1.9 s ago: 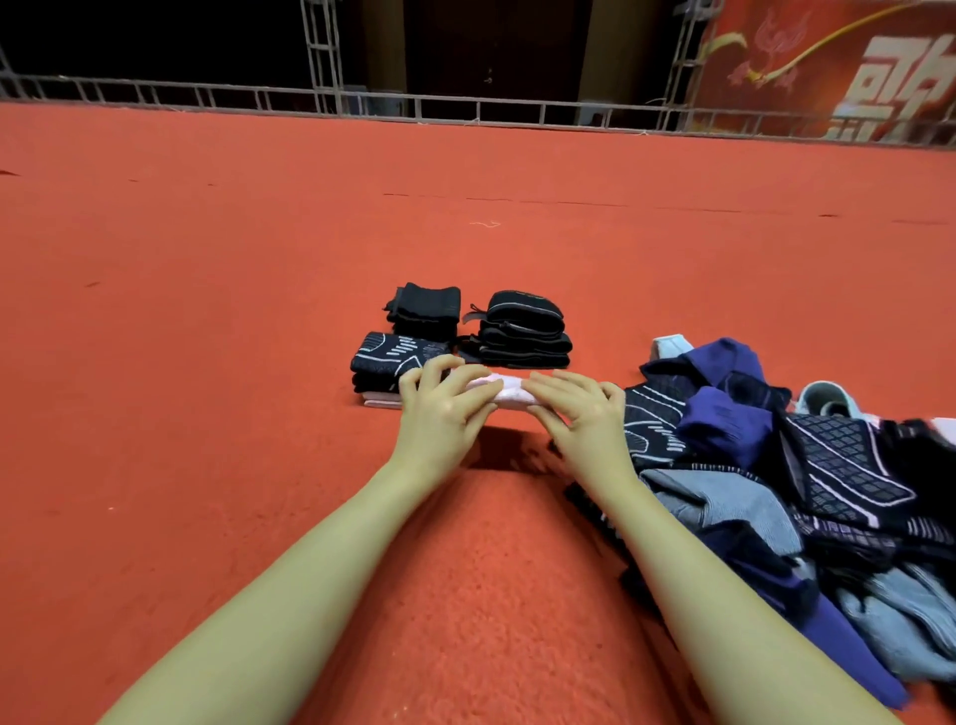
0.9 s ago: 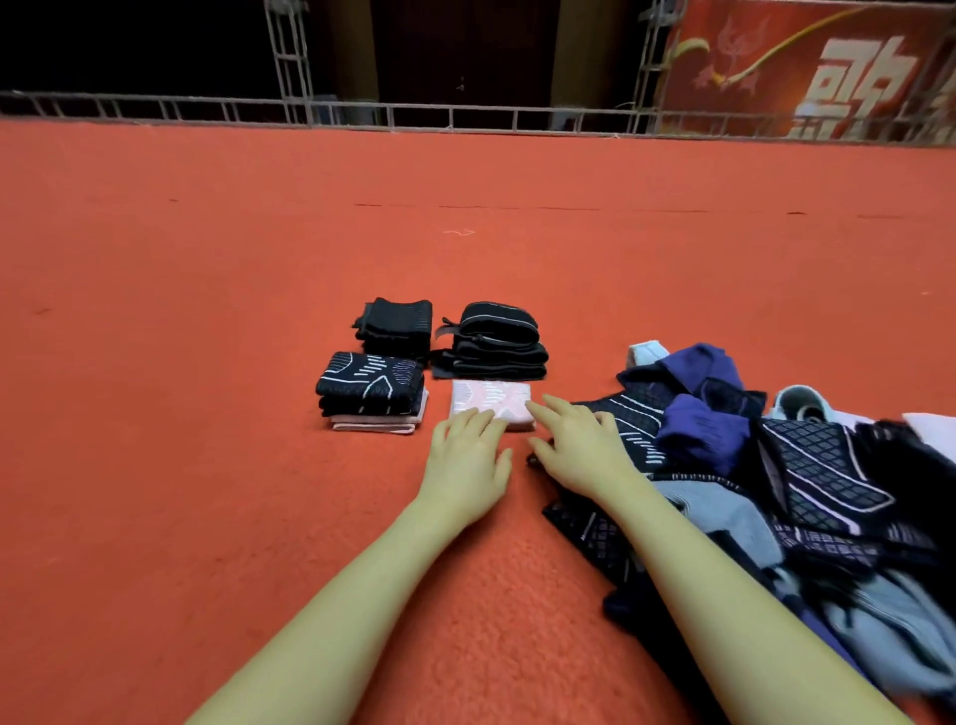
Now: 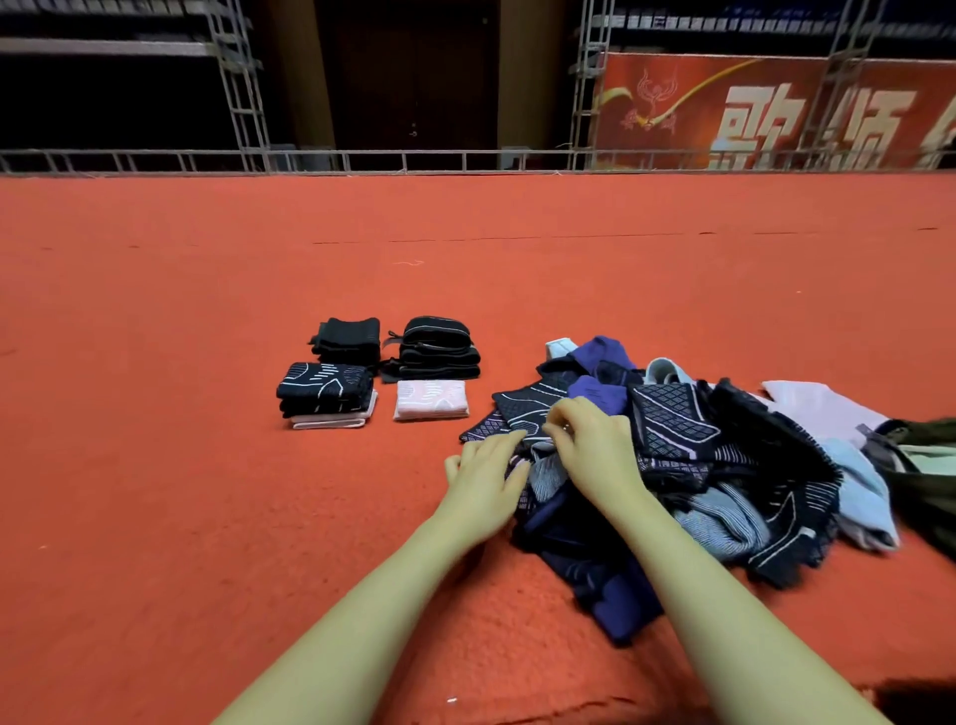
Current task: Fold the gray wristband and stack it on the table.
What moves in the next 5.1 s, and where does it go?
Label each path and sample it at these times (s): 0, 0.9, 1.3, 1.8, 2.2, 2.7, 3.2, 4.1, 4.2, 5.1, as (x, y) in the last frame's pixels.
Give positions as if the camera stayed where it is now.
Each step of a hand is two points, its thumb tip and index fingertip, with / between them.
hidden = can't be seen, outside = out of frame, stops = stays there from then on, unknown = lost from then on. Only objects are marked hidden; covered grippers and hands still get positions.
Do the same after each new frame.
black white-lined wristband with gray inside: (547, 471) (489, 455) (409, 490) (399, 483) (404, 488) (400, 494) (363, 501) (388, 482) (387, 472) (361, 509)
left hand: (524, 458)/(527, 428) (470, 434)/(472, 433) (377, 466)/(379, 441) (364, 481)/(373, 480) (420, 506)/(400, 503) (376, 484)/(388, 474) (339, 469)/(343, 454) (396, 530)/(380, 507) (368, 508)/(364, 491) (347, 505)/(336, 510)
right hand: (547, 422)/(553, 426) (485, 416)/(495, 425) (431, 459)/(428, 447) (433, 482)/(431, 471) (442, 483)/(441, 450) (423, 484)/(430, 456) (362, 461)/(368, 474) (414, 438)/(429, 459) (423, 433)/(436, 456) (349, 472)/(364, 477)

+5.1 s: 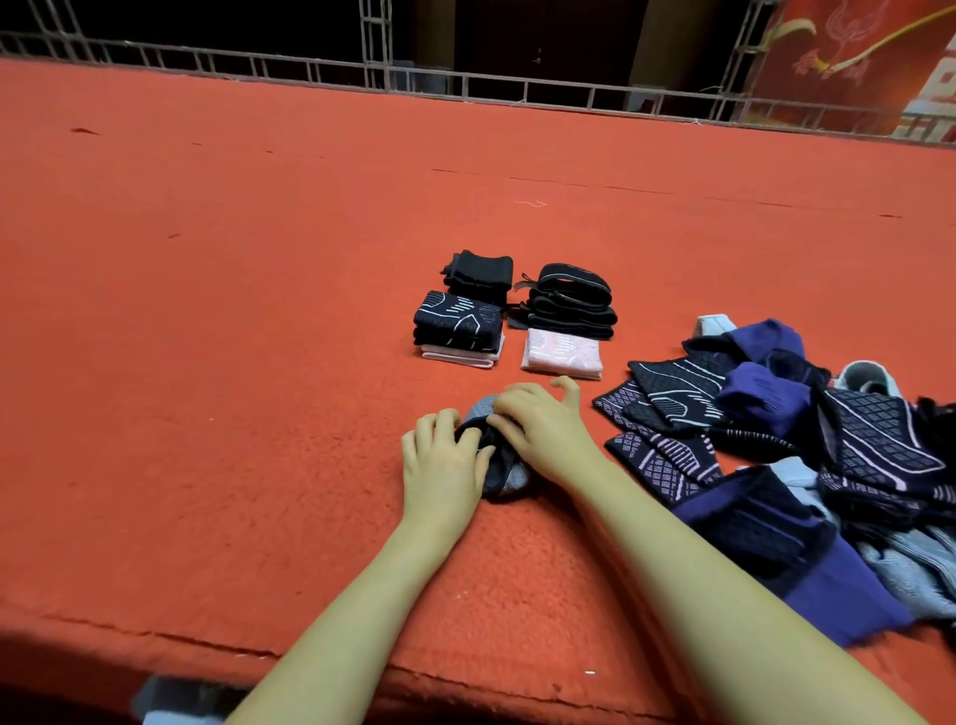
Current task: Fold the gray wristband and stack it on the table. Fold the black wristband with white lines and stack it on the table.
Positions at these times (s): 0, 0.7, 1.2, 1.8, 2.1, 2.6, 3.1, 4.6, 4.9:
black white-lined wristband with gray inside: (497, 453) (499, 423) (504, 439) (525, 426) (523, 438) (529, 444) (537, 426) (519, 395) (541, 385)
left hand: (483, 446)/(466, 446) (443, 406)/(447, 414) (484, 403)/(468, 416) (451, 392)/(442, 398) (472, 415)/(480, 390) (503, 414)/(499, 420) (484, 395)/(476, 410) (473, 402)/(475, 407) (465, 400)/(462, 409)
right hand: (490, 413)/(499, 421) (556, 394)/(565, 397) (514, 395)/(518, 413) (608, 400)/(606, 432) (575, 435)/(543, 402) (552, 399)/(560, 428) (610, 400)/(611, 426) (560, 391)/(558, 386) (624, 371)/(617, 365)

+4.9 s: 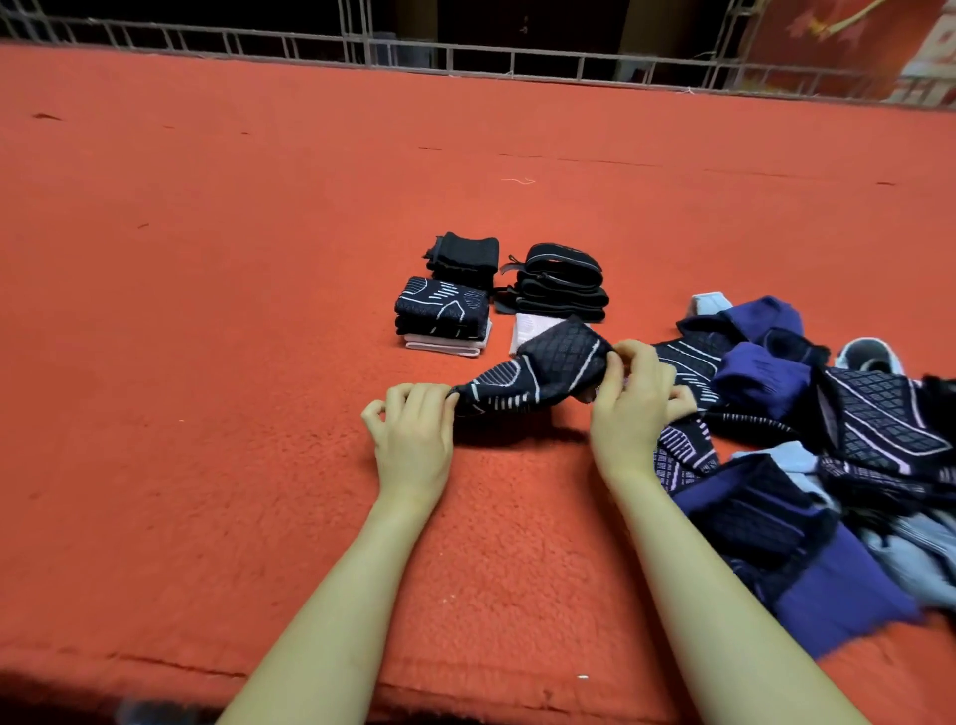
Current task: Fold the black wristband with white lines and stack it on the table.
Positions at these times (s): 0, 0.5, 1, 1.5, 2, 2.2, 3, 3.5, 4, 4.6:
black white-lined wristband with gray inside: (529, 375) (546, 441) (558, 460) (498, 429) (490, 408) (497, 406) (521, 430) (535, 439) (526, 416) (510, 428)
left hand: (449, 394)/(447, 402) (493, 421)/(468, 456) (542, 412)/(533, 404) (486, 367)/(479, 362) (473, 346)/(464, 350) (474, 346)/(466, 348) (550, 362)/(554, 365) (547, 378)/(544, 385) (522, 353)/(526, 355) (496, 440)/(474, 397)
right hand: (617, 358)/(609, 352) (654, 387)/(628, 366) (602, 416)/(610, 392) (548, 399)/(549, 386) (550, 393)/(560, 394) (568, 366)/(575, 378) (575, 376)/(574, 384) (578, 400)/(579, 411) (565, 398)/(573, 407) (563, 433)/(570, 395)

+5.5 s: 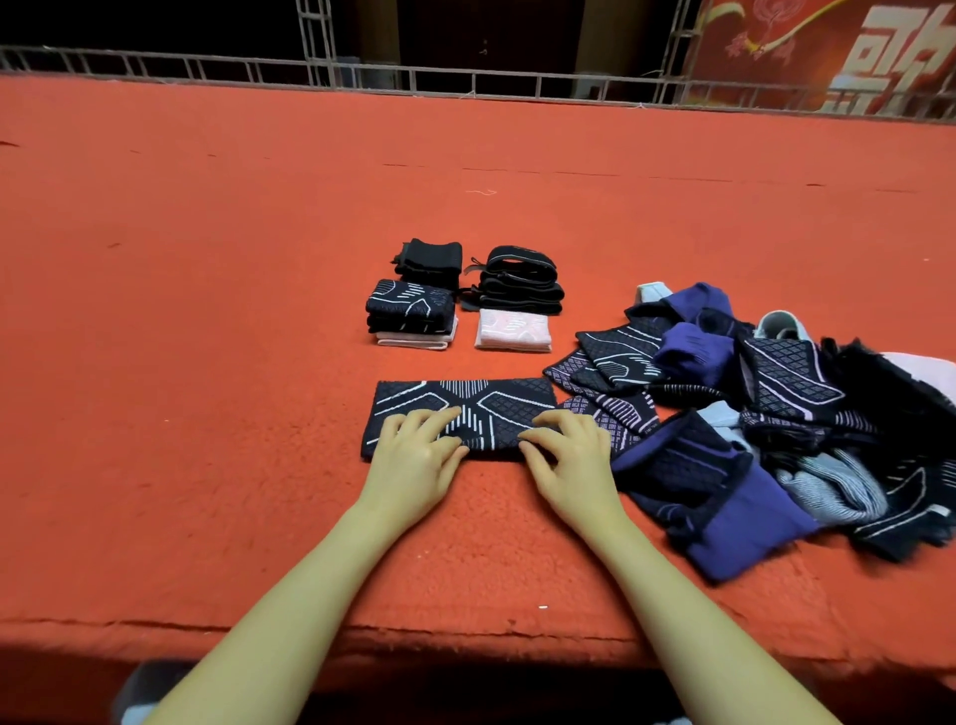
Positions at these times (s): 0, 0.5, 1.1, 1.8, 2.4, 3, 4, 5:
black white-lined wristband with gray inside: (463, 416) (463, 419) (459, 418) (463, 418) (440, 418) (433, 421) (485, 419) (478, 423)
left hand: (465, 447)/(451, 458) (502, 425)/(494, 391) (493, 424)/(489, 385) (502, 431)/(495, 405) (406, 434)/(381, 413) (373, 448)/(369, 413) (483, 397)/(479, 358) (480, 390)/(497, 359)
right hand: (521, 442)/(520, 448) (542, 444)/(567, 432) (537, 437)/(539, 413) (548, 432)/(552, 424) (447, 422)/(452, 413) (441, 440)/(441, 410) (517, 396)/(514, 385) (494, 418)/(505, 414)

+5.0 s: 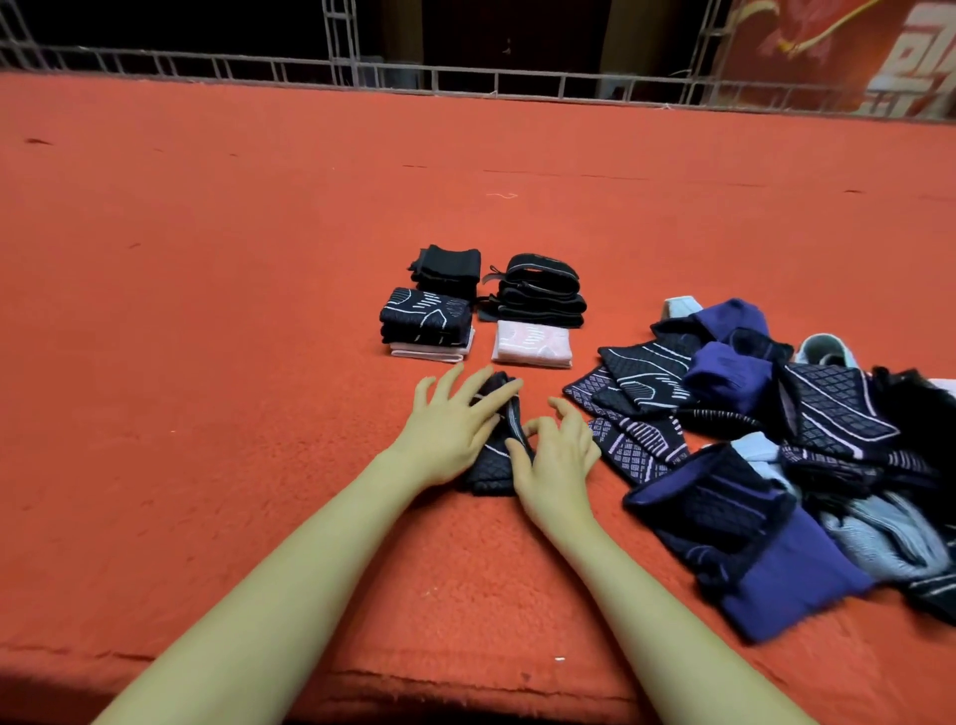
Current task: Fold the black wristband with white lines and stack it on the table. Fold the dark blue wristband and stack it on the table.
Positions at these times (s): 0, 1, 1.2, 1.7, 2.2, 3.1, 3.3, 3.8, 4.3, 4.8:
black white-lined wristband with gray inside: (494, 445) (529, 350) (542, 305) (534, 332) stops
dark blue wristband: (745, 538) (745, 538) (745, 538) (745, 538) (745, 538) (704, 544) (641, 505) (508, 428) (509, 438) (519, 438)
left hand: (498, 411)/(516, 378) (511, 346)/(513, 338) (523, 302)/(524, 296) (524, 363)/(513, 356) (531, 380)/(531, 342) (643, 481)/(620, 478) (587, 430)/(568, 435) (460, 372)/(447, 353) (519, 470)/(500, 449) (483, 422)/(483, 422)
right hand: (511, 440)/(522, 436) (544, 337)/(537, 327) (556, 297)/(553, 287) (542, 353)/(545, 344) (564, 355)/(569, 322) (668, 472)/(659, 461) (639, 428)/(631, 430) (517, 391)/(515, 347) (531, 451)/(527, 420) (523, 466)/(533, 434)

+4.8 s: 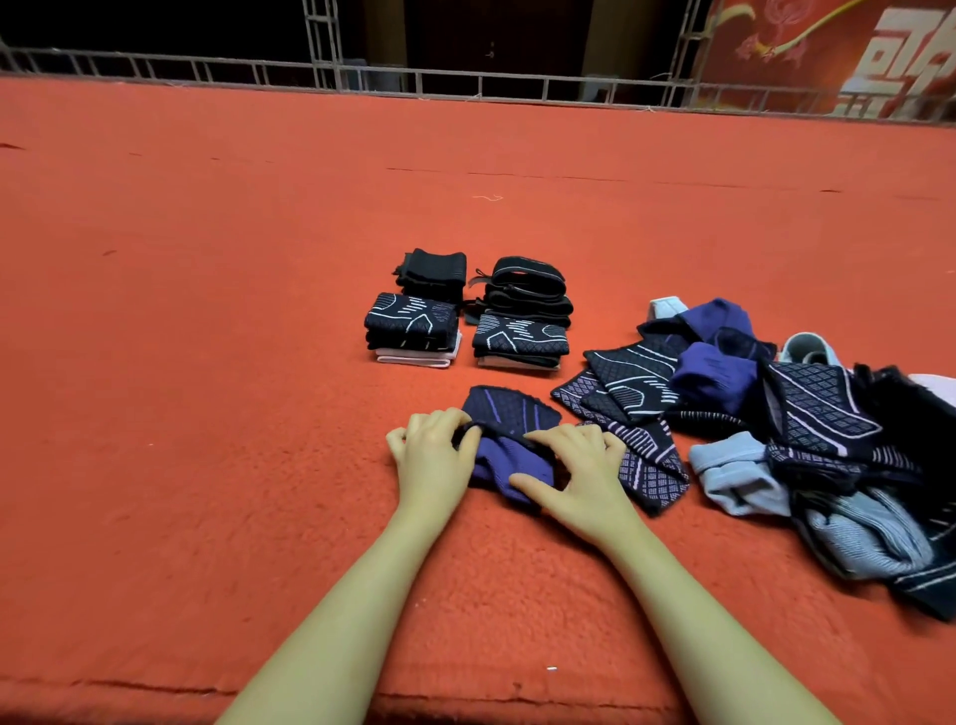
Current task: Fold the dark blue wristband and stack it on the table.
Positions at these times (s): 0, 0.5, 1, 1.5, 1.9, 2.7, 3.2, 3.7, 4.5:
dark blue wristband: (506, 444) (509, 443) (508, 439) (512, 439) (507, 442) (531, 448) (521, 456) (543, 448) (537, 446)
left hand: (470, 429)/(471, 429) (506, 452)/(486, 448) (494, 433)/(484, 430) (503, 438)/(502, 429) (511, 458)/(490, 476) (465, 431)/(472, 423) (481, 457)/(499, 428) (540, 479)/(543, 450) (522, 445)/(526, 452)
right hand: (511, 473)/(521, 440) (530, 446)/(535, 440) (522, 441)/(554, 449) (521, 452)/(542, 463) (533, 423)/(558, 396) (615, 430)/(621, 435) (554, 455)/(538, 432) (564, 435)/(562, 444) (567, 443)/(570, 450)

